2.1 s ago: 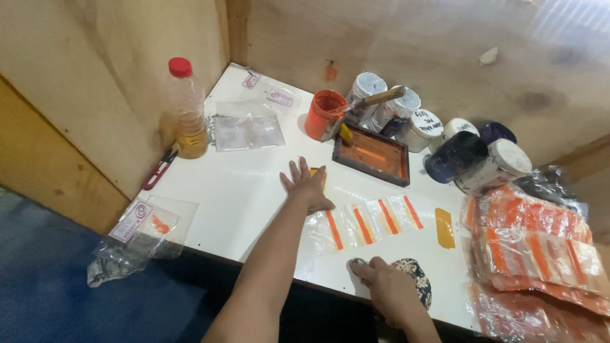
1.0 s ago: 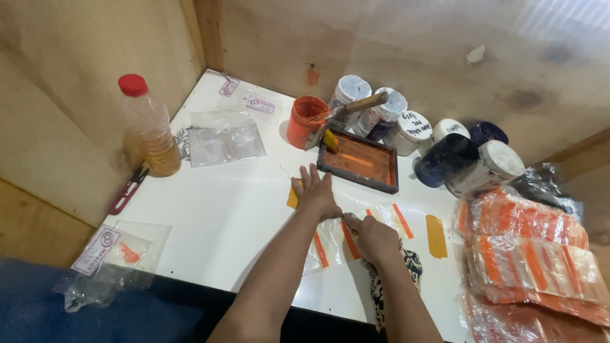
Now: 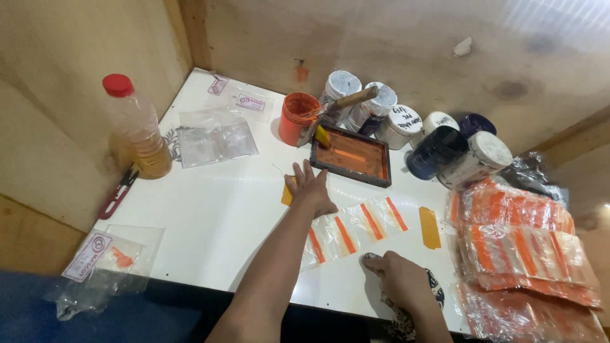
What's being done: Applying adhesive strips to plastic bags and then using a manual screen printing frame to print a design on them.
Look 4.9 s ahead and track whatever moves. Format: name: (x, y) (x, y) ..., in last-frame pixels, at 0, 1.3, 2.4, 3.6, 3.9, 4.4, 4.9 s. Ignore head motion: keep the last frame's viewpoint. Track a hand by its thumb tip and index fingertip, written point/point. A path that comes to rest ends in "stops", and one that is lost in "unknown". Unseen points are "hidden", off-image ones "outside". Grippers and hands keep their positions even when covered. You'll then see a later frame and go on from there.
clear plastic bag strip with four orange stripes: (356, 231) (356, 229) (359, 224) (357, 223) (361, 220) (357, 219) (355, 234)
black and beige patterned rag: (412, 300) (394, 310) (401, 292) (412, 291) (421, 314) (415, 291) (425, 320)
left hand: (333, 215)/(323, 170) (340, 206)/(325, 173) (358, 194)/(326, 171) (358, 206)/(324, 169) (369, 195)/(326, 169) (321, 225)/(313, 209) (293, 278)/(284, 255)
right hand: (380, 265)/(363, 262) (376, 255)/(364, 240) (384, 231)/(379, 213) (385, 250)/(370, 234) (400, 268)/(386, 254) (401, 236)/(397, 214) (396, 265)/(387, 239)

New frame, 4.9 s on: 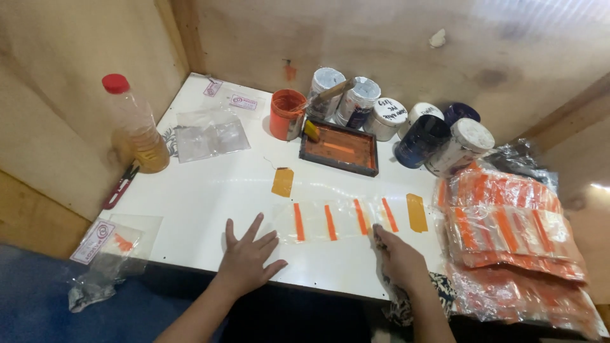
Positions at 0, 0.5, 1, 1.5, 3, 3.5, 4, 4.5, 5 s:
black and beige patterned rag: (412, 298) (390, 291) (383, 271) (395, 270) (405, 286) (397, 275) (401, 281) (419, 292) (407, 293)
left hand: (285, 262)/(276, 242) (334, 214)/(338, 208) (340, 202)/(342, 201) (337, 208)/(342, 201) (368, 205)/(359, 199) (363, 208)/(357, 201) (363, 209)/(356, 200) (373, 209)/(356, 202) (374, 210)/(355, 202)
right hand: (383, 248)/(375, 224) (368, 234)/(369, 218) (366, 219)/(352, 207) (369, 229)/(354, 219) (388, 232)/(385, 214) (382, 223)/(371, 212) (386, 234)/(372, 223) (396, 258)/(379, 245) (394, 236)/(383, 222)

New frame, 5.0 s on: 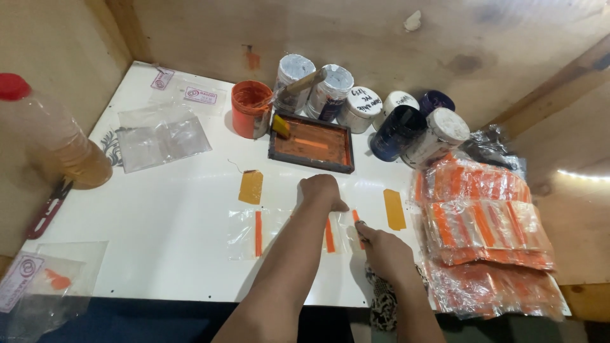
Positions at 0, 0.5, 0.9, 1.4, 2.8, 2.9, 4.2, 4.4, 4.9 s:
black and beige patterned rag: (384, 297) (386, 314) (365, 287) (371, 283) (378, 303) (374, 306) (389, 301) (383, 292) (379, 281)
left hand: (348, 211)/(327, 203) (356, 206)/(326, 203) (324, 210)/(324, 203) (323, 206)/(321, 200) (321, 206)/(319, 201) (327, 204)/(325, 196) (338, 213)/(337, 206) (362, 243)/(349, 212) (340, 237)/(341, 205)
right hand: (369, 238)/(357, 222) (364, 263)/(354, 251) (345, 227)/(334, 214) (344, 239)/(330, 227) (343, 263)/(335, 258) (343, 257)/(332, 243) (382, 241)/(375, 223) (369, 234)/(364, 219) (354, 232)/(341, 223)

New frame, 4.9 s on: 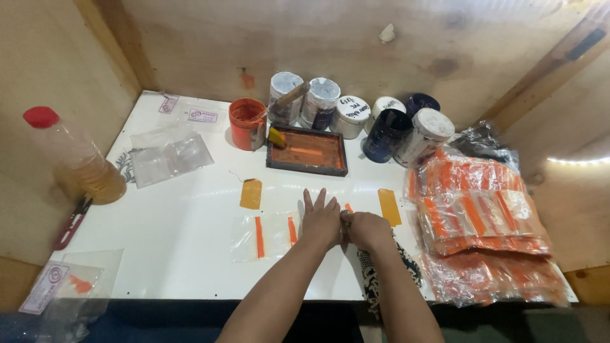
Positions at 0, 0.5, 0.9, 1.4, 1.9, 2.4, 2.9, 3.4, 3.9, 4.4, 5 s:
clear plastic bag strip with four orange stripes: (300, 232) (300, 232) (300, 232) (300, 232) (306, 233) (300, 240) (300, 240) (303, 235) (305, 234) (300, 231) (281, 209)
black and beige patterned rag: (379, 276) (376, 268) (374, 271) (388, 288) (389, 279) (331, 302) (200, 219) (158, 213) stops
left hand: (337, 235)/(337, 205) (340, 241)/(338, 190) (344, 239)/(339, 203) (352, 245)/(339, 207) (283, 211)/(271, 193) (256, 253)/(250, 235) (176, 231)/(176, 242) (226, 222)/(224, 220) (231, 228)/(226, 226) (225, 229)/(226, 233) (218, 216)/(214, 209)
right hand: (351, 230)/(340, 222) (354, 218)/(342, 208) (353, 222)/(339, 216) (359, 247)/(348, 239) (380, 236)/(389, 216) (313, 291)/(314, 289) (183, 270)/(188, 216) (370, 217)/(373, 214) (362, 239)/(368, 233) (370, 236)/(377, 229) (339, 216)/(314, 216)

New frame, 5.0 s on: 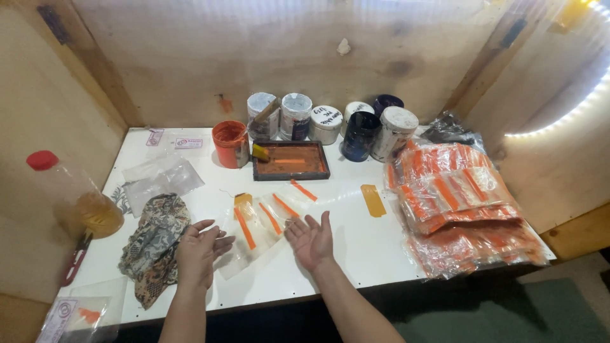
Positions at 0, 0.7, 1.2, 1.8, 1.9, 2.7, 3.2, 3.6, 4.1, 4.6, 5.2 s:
clear plastic bag strip with four orange stripes: (274, 214) (275, 220) (401, 181) (461, 189) (461, 192) (454, 197) (451, 193) stops
black and beige patterned rag: (155, 245) (155, 245) (155, 245) (155, 245) (155, 245) (155, 245) (155, 245) (155, 245) (214, 234) (205, 220) (201, 201)
left hand: (216, 228)/(212, 223) (216, 237)/(211, 231) (346, 189)/(344, 185) (422, 181)/(420, 179) (419, 180)/(418, 178) (411, 192)/(393, 178) (370, 197)/(355, 182) (303, 221)/(287, 206) (250, 248)/(238, 241) (203, 230)/(193, 216) (193, 208)/(185, 194)
right hand: (328, 212)/(306, 217) (310, 196)/(308, 199) (472, 165)/(457, 161) (544, 186)/(524, 184) (545, 185)/(524, 184) (539, 188)/(519, 190) (532, 205)/(536, 204) (311, 242)/(315, 222) (219, 223)/(224, 197) (198, 219)/(197, 210) (191, 197)/(194, 185)

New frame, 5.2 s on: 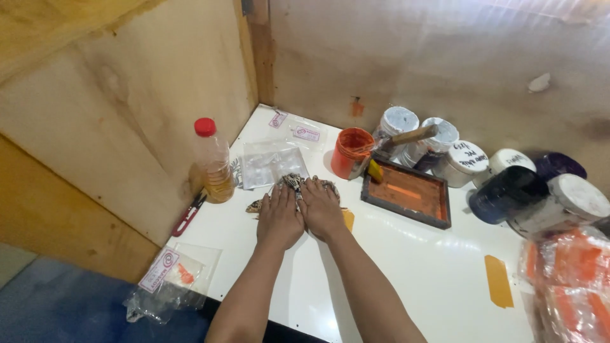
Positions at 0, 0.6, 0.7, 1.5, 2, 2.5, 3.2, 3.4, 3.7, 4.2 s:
black and beige patterned rag: (295, 195) (377, 234) (400, 242) (457, 239) (453, 257) (399, 266) (380, 248) (389, 251) (385, 245) (377, 244)
left hand: (298, 212)/(292, 192) (388, 261)/(382, 236) (412, 269)/(406, 243) (466, 260)/(460, 242) (475, 313)/(455, 268) (427, 321)/(407, 281) (384, 264)/(376, 270) (387, 269)/(384, 272) (384, 266)/(383, 246) (372, 266)/(377, 260)
right hand: (297, 198)/(301, 185) (388, 245)/(392, 230) (411, 252)/(416, 237) (468, 234)/(475, 219) (463, 261)/(474, 246) (409, 276)/(411, 262) (385, 266)/(408, 241) (400, 268)/(422, 245) (386, 268)/(408, 240) (393, 262)/(405, 241)

